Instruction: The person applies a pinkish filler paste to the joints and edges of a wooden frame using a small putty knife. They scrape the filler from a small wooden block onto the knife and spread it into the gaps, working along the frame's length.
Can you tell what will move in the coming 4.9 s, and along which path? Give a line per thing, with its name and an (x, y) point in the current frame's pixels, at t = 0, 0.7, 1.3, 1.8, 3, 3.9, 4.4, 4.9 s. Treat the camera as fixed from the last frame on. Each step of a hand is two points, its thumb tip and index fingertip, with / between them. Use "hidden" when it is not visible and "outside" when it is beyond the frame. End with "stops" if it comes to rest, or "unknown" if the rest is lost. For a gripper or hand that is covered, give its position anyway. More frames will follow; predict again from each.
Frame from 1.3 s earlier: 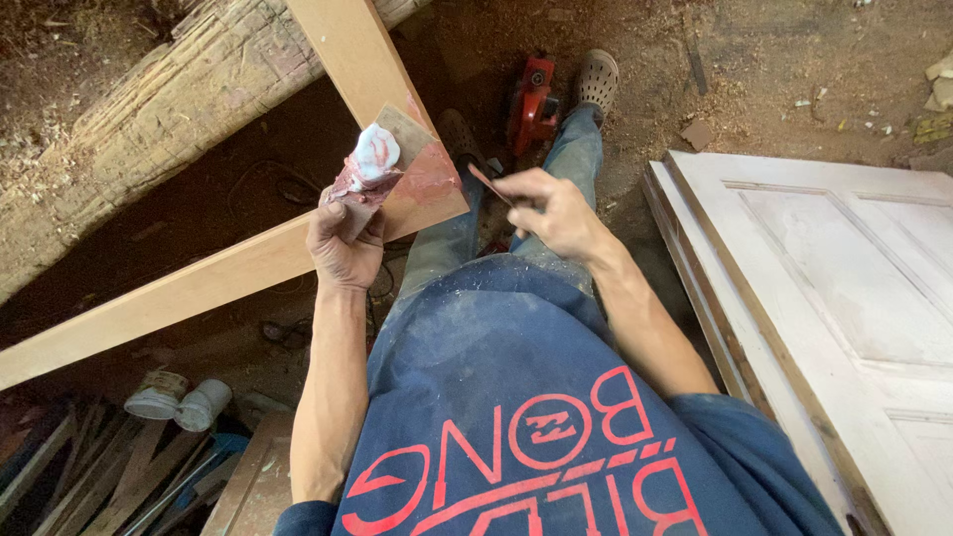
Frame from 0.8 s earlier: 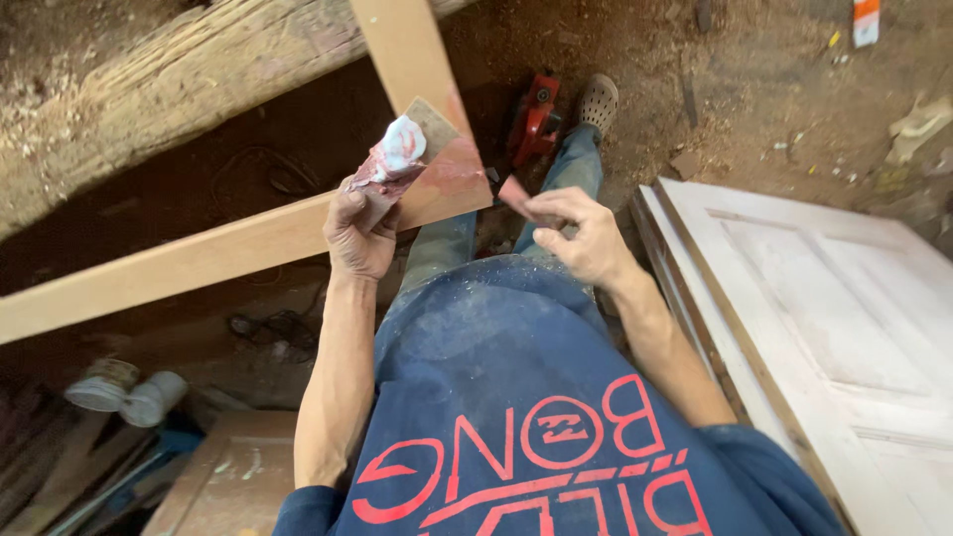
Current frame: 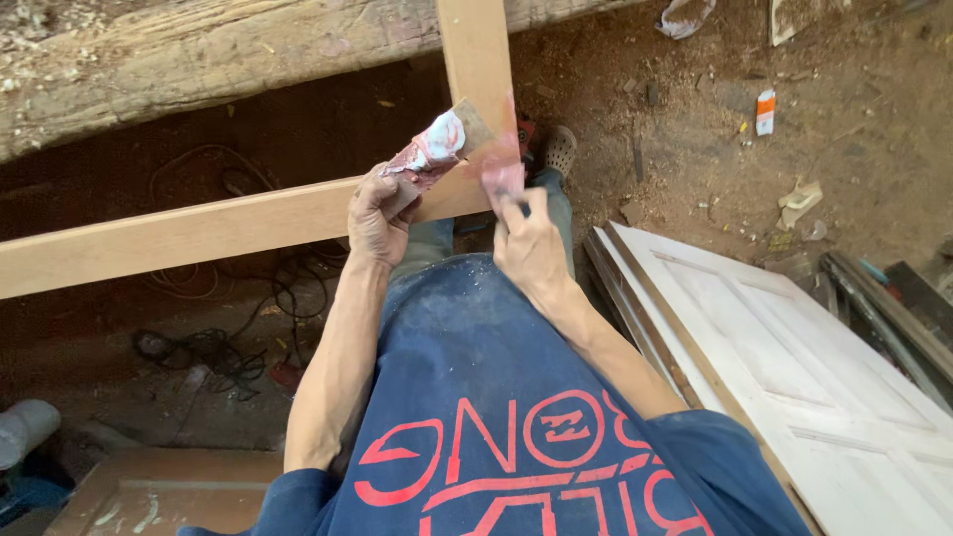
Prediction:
small putty knife: (509, 203) (518, 193) (486, 205) (531, 197) (519, 207) (524, 197) (497, 211) (515, 215)
right hand: (504, 224)/(500, 202) (520, 213)/(515, 190) (482, 217)/(474, 200) (522, 218)/(522, 195) (515, 220)/(510, 200) (515, 215)/(513, 190) (487, 208)/(494, 187) (507, 217)/(508, 189)

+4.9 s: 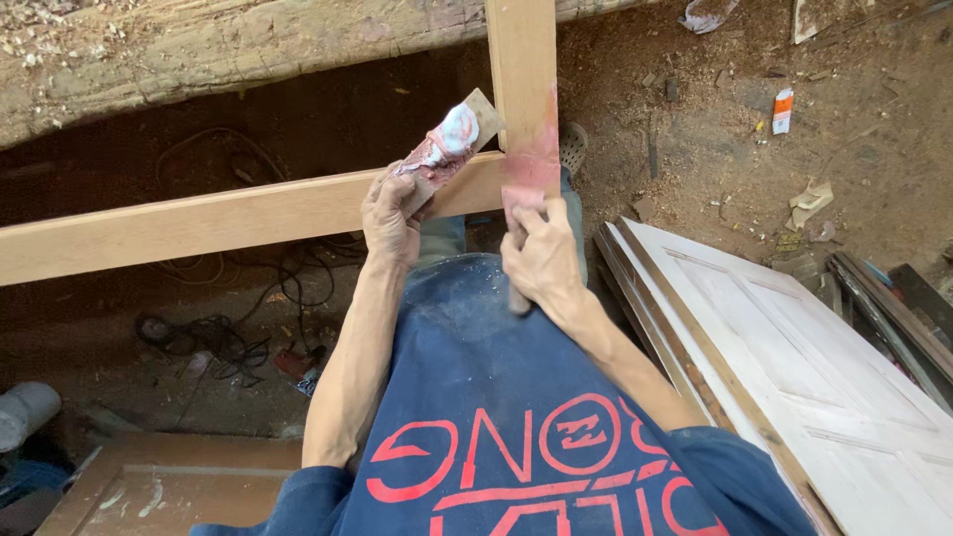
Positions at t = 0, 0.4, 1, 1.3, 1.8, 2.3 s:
small wooden block with filler paste: (445, 149) (448, 151) (466, 156) (461, 149) (461, 147) (462, 166)
small putty knife: (521, 232) (567, 200) (569, 133) (538, 113) (541, 206) (580, 139)
left hand: (406, 179)/(407, 160) (408, 180)/(410, 163) (431, 184)/(429, 165) (433, 186)/(427, 170) (437, 189)/(433, 171) (443, 216)/(438, 186)
right hand: (514, 234)/(516, 206) (574, 231)/(551, 198) (570, 143)/(560, 122) (537, 129)/(528, 103) (546, 214)/(531, 195) (590, 155)/(579, 128)

